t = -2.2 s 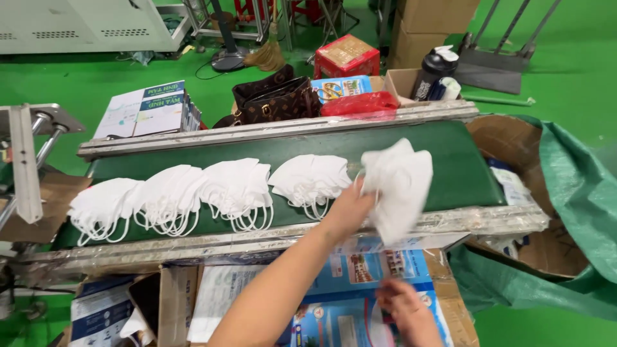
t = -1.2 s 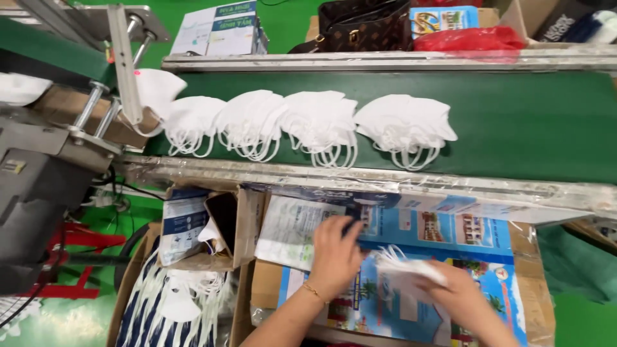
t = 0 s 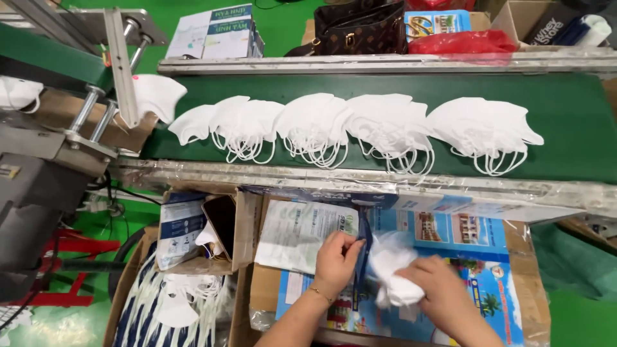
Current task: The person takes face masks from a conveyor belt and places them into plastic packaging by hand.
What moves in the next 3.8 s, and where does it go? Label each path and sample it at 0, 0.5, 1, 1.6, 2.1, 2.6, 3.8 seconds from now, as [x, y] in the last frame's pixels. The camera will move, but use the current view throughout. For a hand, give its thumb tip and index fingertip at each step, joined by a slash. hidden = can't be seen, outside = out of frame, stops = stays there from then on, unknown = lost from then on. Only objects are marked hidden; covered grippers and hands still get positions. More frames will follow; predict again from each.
stack of white face masks: [393, 273] [402, 269] [427, 268] [421, 260] [390, 297] hidden hidden
stack of white face masks: [484, 127] [484, 127] [484, 127] [484, 127] [484, 127] [484, 127] [497, 124]
white and navy plastic mask pouch: [311, 238] [316, 234] [340, 242] [360, 249] [379, 314] [380, 278] outside
left hand: [360, 242]/[352, 245] [365, 242]/[358, 245] [380, 258]/[372, 259] [391, 269]/[385, 265] [395, 267]/[394, 254] [392, 252]/[384, 251] [495, 149]/[499, 119]
right hand: [417, 297]/[402, 275] [425, 283]/[411, 260] [445, 283]/[440, 267] [411, 263]/[416, 252] [403, 311]/[389, 296] [407, 301]/[405, 287] [444, 279]/[439, 270]

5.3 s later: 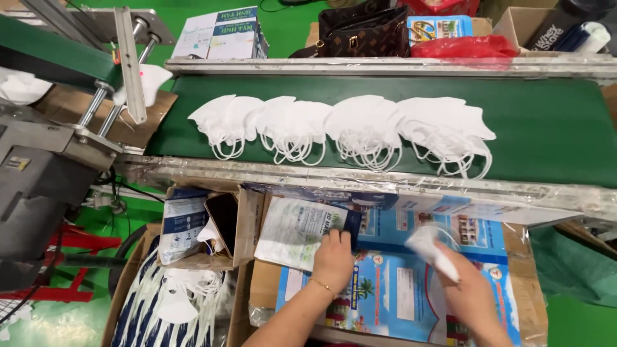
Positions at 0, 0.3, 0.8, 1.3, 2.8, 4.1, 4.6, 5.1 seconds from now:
stack of white face masks: [434, 253] [390, 290] [416, 269] hidden hidden hidden hidden hidden
stack of white face masks: [445, 128] [445, 128] [445, 128] [445, 128] [523, 147] [403, 267] [408, 273] [408, 263]
white and navy plastic mask pouch: [307, 234] [310, 235] [380, 250] [399, 280] outside stops
left hand: [344, 248]/[345, 233] [358, 240]/[350, 240] [394, 264]/[390, 258] [392, 253]/[388, 247] [472, 159]/[479, 136] [381, 282]/[379, 218] [375, 272]/[377, 259] [384, 273]/[390, 237]
right hand: [436, 266]/[434, 246] [398, 294]/[397, 271] [404, 282]/[400, 278] [410, 291]/[413, 264] [508, 267]/[503, 247] [407, 281]/[414, 269] [441, 277]/[439, 272] [406, 286]/[405, 264]

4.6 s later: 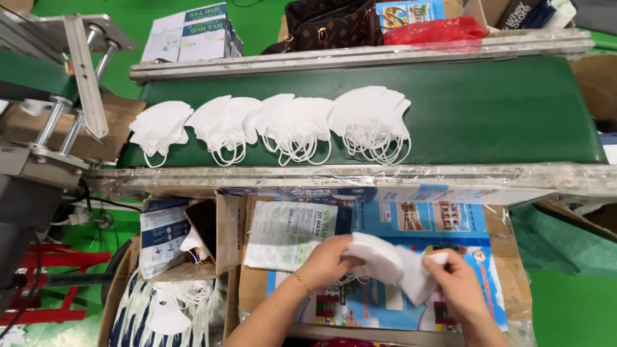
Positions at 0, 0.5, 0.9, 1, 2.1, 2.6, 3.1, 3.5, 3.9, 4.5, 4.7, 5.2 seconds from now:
stack of white face masks: [388, 262] [386, 253] [386, 259] [384, 254] [391, 250] [447, 318] [374, 269] [402, 260] hidden hidden hidden hidden
stack of white face masks: [369, 119] [369, 119] [369, 119] [369, 119] [369, 119] [369, 119] [369, 119] [369, 119] [369, 119] [369, 119] [369, 119] [450, 115]
white and navy plastic mask pouch: [294, 235] [294, 235] [294, 235] [294, 235] [289, 232] [305, 230] [339, 239] [353, 253] [369, 277] [396, 276] [404, 266] outside
left hand: [361, 264]/[362, 250] [369, 263]/[371, 227] [365, 277]/[384, 239] [364, 270]/[373, 227] [336, 230]/[330, 230] [359, 240]/[352, 241] [381, 268]/[375, 259] [382, 260]/[375, 253] [379, 258]/[374, 256] [390, 272]/[390, 261] [400, 238]/[396, 219] [457, 134]/[449, 112]
right hand: [428, 260]/[426, 254] [393, 273]/[391, 251] [383, 275]/[389, 243] [383, 273]/[392, 242] [408, 279]/[394, 259] [410, 273]/[398, 257] [391, 264]/[394, 248] [393, 278]/[389, 267] [391, 286]/[390, 271] [397, 276]/[395, 268] [443, 265]/[439, 255] [457, 262]/[446, 253]

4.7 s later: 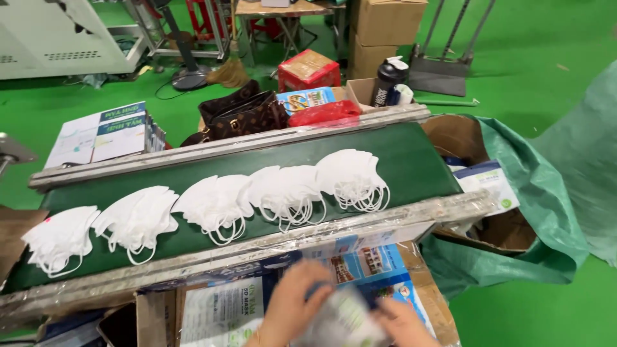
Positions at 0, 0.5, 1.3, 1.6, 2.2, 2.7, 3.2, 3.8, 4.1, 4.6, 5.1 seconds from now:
stack of white face masks: [350, 176] [356, 178] [320, 311] [321, 317] [322, 315] [320, 316] [336, 321] hidden hidden hidden hidden
stack of white face masks: [284, 191] [284, 191] [284, 191] [284, 191] [284, 191] [284, 191] [284, 191] [284, 191] [284, 191] [284, 191] [356, 174]
white and navy plastic mask pouch: [342, 321] [466, 179] hidden hidden hidden hidden hidden hidden hidden hidden hidden
white and navy plastic mask pouch: [227, 313] [227, 313] [227, 313] [227, 313] [219, 315] [265, 307] [294, 344] [299, 333] outside [364, 284] [458, 177]
left hand: [330, 293]/[324, 275] [366, 192]/[356, 174] [306, 340]/[305, 288] [282, 321]/[282, 286] [262, 307]/[258, 300] [290, 334]/[277, 333] [290, 322]/[284, 312] [286, 316]/[282, 315] [306, 342]/[301, 335] [318, 274]/[312, 258] [368, 188]/[361, 167]
right hand: [380, 313]/[375, 303] [396, 307]/[386, 301] [321, 333]/[330, 289] [336, 319]/[331, 305] [345, 324]/[329, 304] [323, 317]/[323, 306] [336, 338]/[330, 321] [334, 341]/[332, 316] outside/[334, 319] [395, 315]/[390, 304] [412, 293]/[402, 285]

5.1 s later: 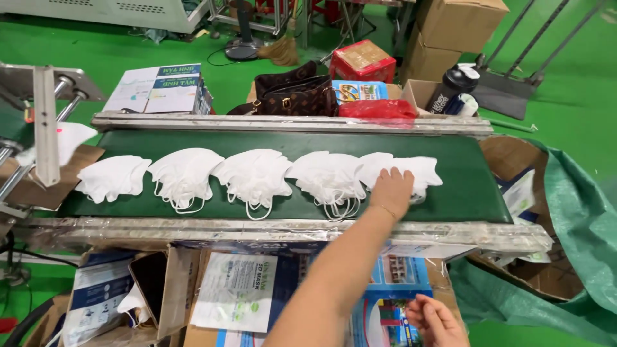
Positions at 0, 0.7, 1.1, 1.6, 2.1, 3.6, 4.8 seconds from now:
stack of white face masks: [400, 173] [342, 294] [336, 304] [325, 302] [346, 334] [306, 307] hidden
white and navy plastic mask pouch: [241, 292] [241, 292] [241, 292] [241, 292] [243, 282] [272, 282] [323, 342]
left hand: [408, 191]/[405, 168] [331, 311]/[331, 254] [330, 315]/[343, 283] [321, 308]/[333, 279] [308, 316]/[290, 282] [311, 307]/[306, 297] [335, 320]/[330, 313]
right hand: [431, 306]/[423, 295] [358, 317]/[362, 293] [336, 323]/[361, 288] [346, 323]/[347, 291] [385, 338]/[372, 322] [327, 309]/[327, 297] [346, 331]/[342, 313]

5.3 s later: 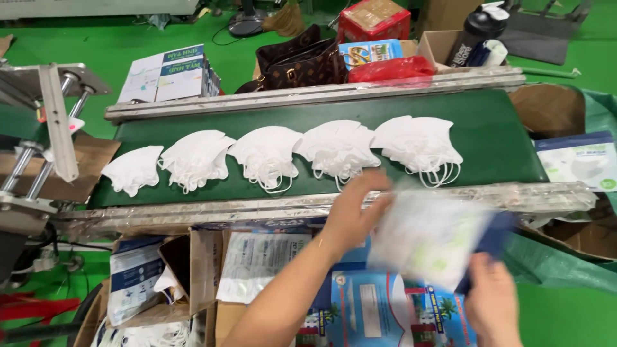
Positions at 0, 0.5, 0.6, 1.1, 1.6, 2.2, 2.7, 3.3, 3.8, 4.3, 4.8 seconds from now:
stack of white face masks: [416, 145] [429, 134] [428, 164] [362, 270] [455, 306] [344, 297] [356, 276] hidden hidden hidden hidden
stack of white face masks: [336, 148] [336, 148] [336, 148] [336, 148] [336, 148] [336, 148] [336, 148] [336, 148] [336, 148] [336, 148] [360, 131]
white and navy plastic mask pouch: [436, 238] [544, 145] hidden hidden hidden hidden hidden hidden hidden hidden hidden
white and navy plastic mask pouch: [262, 267] [262, 267] [262, 267] [262, 267] [256, 260] [248, 266] [293, 273] [320, 316] [347, 295] [386, 246] hidden
left hand: [392, 204]/[388, 188] [414, 155]/[416, 143] [405, 177]/[409, 162] [346, 292]/[353, 239] [308, 271]/[305, 252] [300, 260]/[294, 265] [330, 284]/[330, 282] [340, 286]/[339, 280] [352, 285]/[348, 277] [338, 218]/[331, 200] [351, 156]/[352, 143]
right hand: [471, 259]/[462, 249] [430, 275]/[419, 264] [441, 262]/[432, 244] [363, 287]/[373, 250] [413, 289]/[407, 275] [366, 305]/[358, 288] [350, 293]/[347, 285] [356, 302]/[356, 287] [360, 306]/[361, 283] [418, 259]/[412, 252] [423, 265]/[416, 250]

